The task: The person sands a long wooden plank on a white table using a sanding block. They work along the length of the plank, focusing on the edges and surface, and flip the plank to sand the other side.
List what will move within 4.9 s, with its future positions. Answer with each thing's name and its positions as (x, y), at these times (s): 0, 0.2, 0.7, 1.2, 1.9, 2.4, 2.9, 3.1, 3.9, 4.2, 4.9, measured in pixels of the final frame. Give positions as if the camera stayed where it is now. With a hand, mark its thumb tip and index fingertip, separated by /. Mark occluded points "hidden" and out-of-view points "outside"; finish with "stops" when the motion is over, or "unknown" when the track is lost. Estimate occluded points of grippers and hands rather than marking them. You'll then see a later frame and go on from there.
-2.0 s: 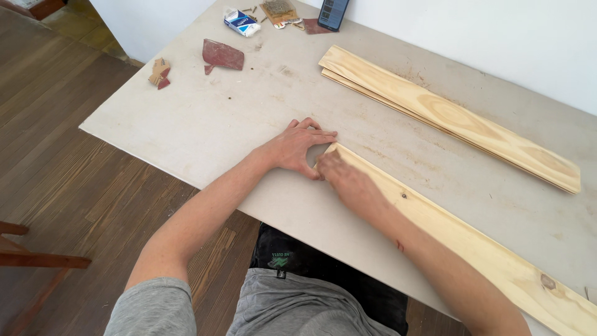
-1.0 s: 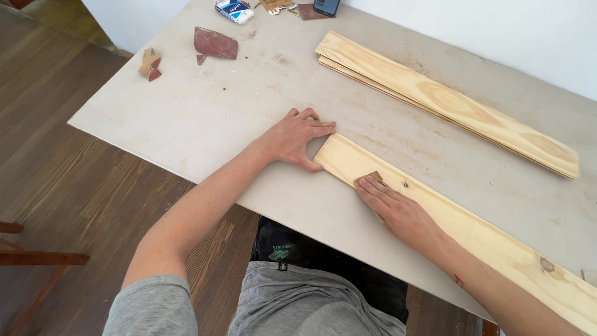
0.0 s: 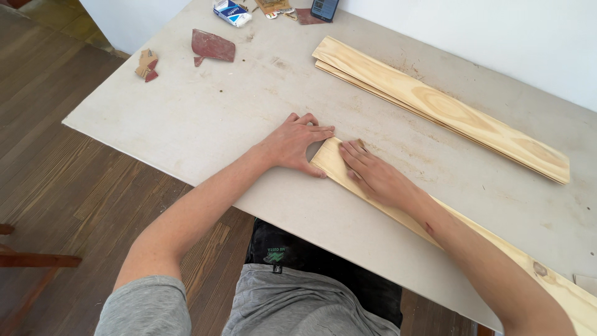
long pine plank with dark knots: (476, 238) (477, 239) (453, 249) (482, 239) (483, 238) (471, 233) (484, 246) (467, 241) (429, 231) (420, 230) (443, 231)
small folded brown sandpaper: (356, 146) (364, 152) (361, 149) (385, 164) (372, 153) (343, 138) (430, 189) (432, 201) (404, 202) (365, 205) (405, 211)
left hand: (323, 177)/(333, 137) (324, 178)/(333, 137) (328, 179)/(331, 164) (323, 175)/(323, 166) (321, 173)/(320, 166) (322, 176)/(321, 166) (326, 179)/(325, 164) (341, 188)/(341, 158) (307, 246)/(312, 192) (334, 248)/(330, 195) (347, 249)/(338, 194)
right hand: (350, 176)/(340, 153) (362, 180)/(350, 159) (361, 176)/(348, 158) (386, 190)/(369, 173) (374, 177)/(356, 162) (345, 163)/(332, 147) (415, 218)/(405, 195) (416, 228)/(416, 202) (373, 224)/(383, 199) (349, 232)/(351, 205) (394, 227)/(397, 207)

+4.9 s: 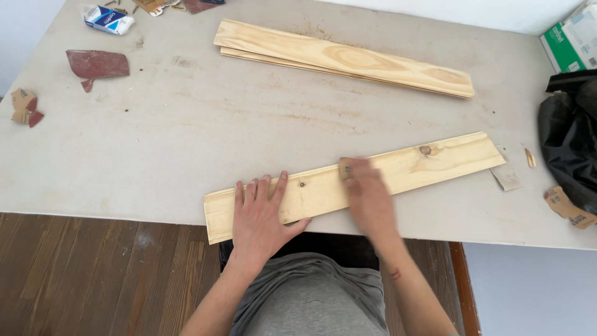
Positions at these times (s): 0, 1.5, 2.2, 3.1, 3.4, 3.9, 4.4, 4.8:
long pine plank with dark knots: (384, 174) (370, 178) (372, 177) (367, 178) (347, 185) (344, 185) (370, 178) (364, 181)
small folded brown sandpaper: (350, 167) (332, 167) (343, 167) (311, 173) (370, 154) (360, 155) (348, 164) (310, 174)
right hand: (345, 185)/(342, 166) (326, 200)/(317, 177) (327, 201)/(323, 175) (307, 205)/(299, 179) (347, 172)/(352, 153) (344, 178)/(342, 157) (339, 190)/(330, 176) (306, 200)/(300, 181)

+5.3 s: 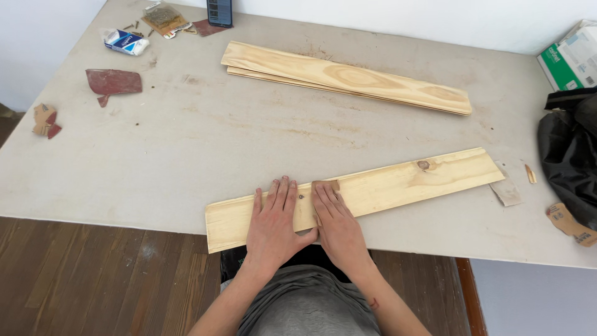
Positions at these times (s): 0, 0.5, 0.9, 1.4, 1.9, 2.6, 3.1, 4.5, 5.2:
long pine plank with dark knots: (364, 192) (366, 190) (361, 194) (357, 195) (367, 191) (350, 196) (364, 193) stops
small folded brown sandpaper: (327, 186) (317, 179) (384, 170) (378, 176) (342, 176) (361, 174) (313, 183) (316, 185) (331, 184)
right hand: (321, 214)/(315, 189) (323, 202)/(320, 179) (364, 190)/(364, 171) (360, 198)/(358, 177) (331, 202)/(327, 179) (355, 202)/(345, 175) (315, 214)/(304, 189) (323, 220)/(307, 192) (331, 215)/(320, 193)

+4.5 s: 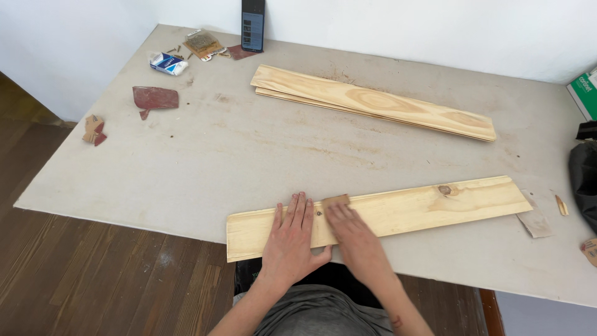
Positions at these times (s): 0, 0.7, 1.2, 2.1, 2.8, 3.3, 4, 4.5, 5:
small folded brown sandpaper: (336, 202) (350, 202) (341, 199) (358, 205) (412, 179) (396, 194) (416, 197) (348, 204) (402, 192)
right hand: (341, 237)/(326, 208) (349, 233)/(339, 210) (345, 230)/(336, 205) (370, 242)/(350, 213) (400, 210)/(401, 182) (378, 222)/(380, 197) (391, 221)/(387, 198) (335, 238)/(332, 210) (383, 212)/(390, 190)

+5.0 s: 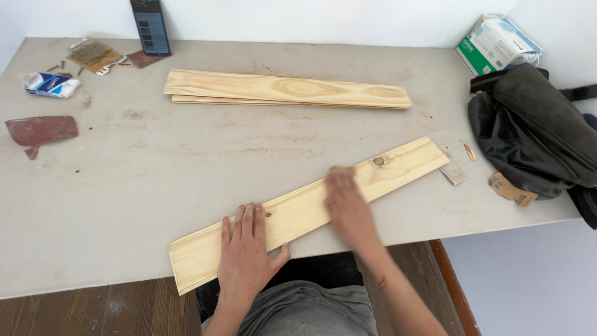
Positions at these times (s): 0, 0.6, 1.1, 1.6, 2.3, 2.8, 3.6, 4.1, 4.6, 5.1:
small folded brown sandpaper: (342, 174) (380, 167) (329, 181) (294, 195) (333, 176) (411, 155) (403, 159) (333, 192) (347, 179) (404, 161)
right hand: (329, 197)/(331, 175) (360, 184)/(364, 163) (319, 213)/(311, 191) (290, 228)/(283, 201) (329, 199)/(327, 177) (389, 167)/(398, 151) (386, 172)/(391, 154) (323, 217)/(320, 191) (341, 202)/(341, 178) (391, 176)/(391, 158)

